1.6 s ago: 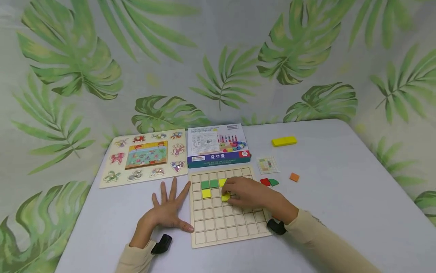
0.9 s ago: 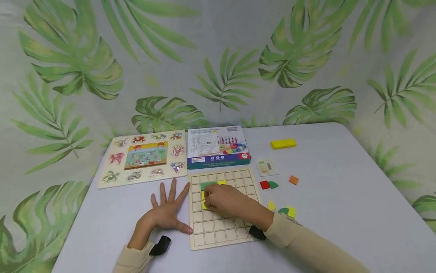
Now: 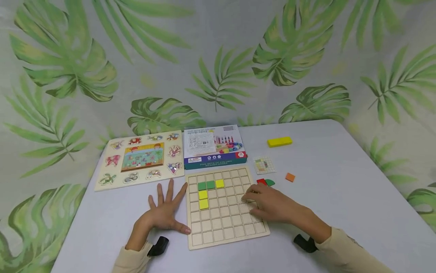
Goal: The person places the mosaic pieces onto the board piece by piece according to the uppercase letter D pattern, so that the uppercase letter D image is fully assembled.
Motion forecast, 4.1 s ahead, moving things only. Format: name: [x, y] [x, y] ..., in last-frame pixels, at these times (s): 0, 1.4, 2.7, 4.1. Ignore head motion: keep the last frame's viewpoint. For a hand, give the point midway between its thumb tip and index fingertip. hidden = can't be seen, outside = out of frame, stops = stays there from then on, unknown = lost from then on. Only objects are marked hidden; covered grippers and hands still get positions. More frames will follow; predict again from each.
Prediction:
yellow square tile: hidden [288, 206] [204, 216] [205, 213]
right hand: [249, 205] [286, 207] [206, 217] [252, 189]

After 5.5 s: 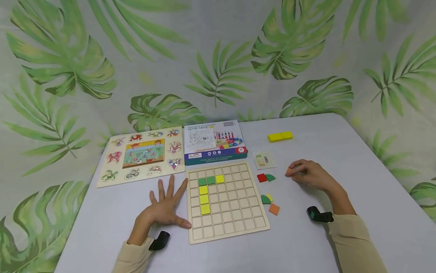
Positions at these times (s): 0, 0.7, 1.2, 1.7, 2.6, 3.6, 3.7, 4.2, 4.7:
orange square tile: [290, 172] [263, 181] [217, 203] [205, 214] [206, 217] stops
orange square tile: [274, 209] [274, 209] [274, 209] [274, 209] [274, 209] [274, 209] [275, 209] [260, 214] [221, 218]
right hand: [291, 177] [265, 182] [219, 204] [207, 215] [210, 222] [273, 208] [275, 208] [262, 215] [222, 218]

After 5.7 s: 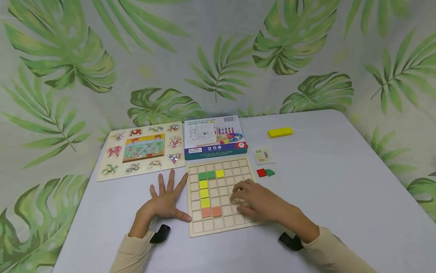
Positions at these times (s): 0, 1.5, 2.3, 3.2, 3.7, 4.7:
yellow quarter-circle tile: hidden [248, 194] [227, 207] stops
green quarter-circle tile: [265, 194] [265, 194] [265, 194] [266, 191] [267, 190] [238, 191]
right hand: [237, 203] [249, 191] [228, 207] [251, 196] [266, 193] [239, 191]

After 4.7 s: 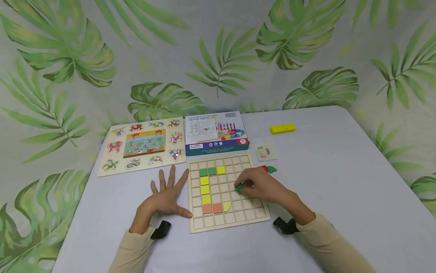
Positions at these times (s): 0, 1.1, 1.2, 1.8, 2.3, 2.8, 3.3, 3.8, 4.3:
red square tile: [264, 168] [264, 168] [264, 168] [263, 170] [253, 175] [234, 187] stops
right hand: [240, 188] [236, 197] [237, 195] [261, 172] [252, 176] [233, 191] [235, 191] [256, 178] [272, 172]

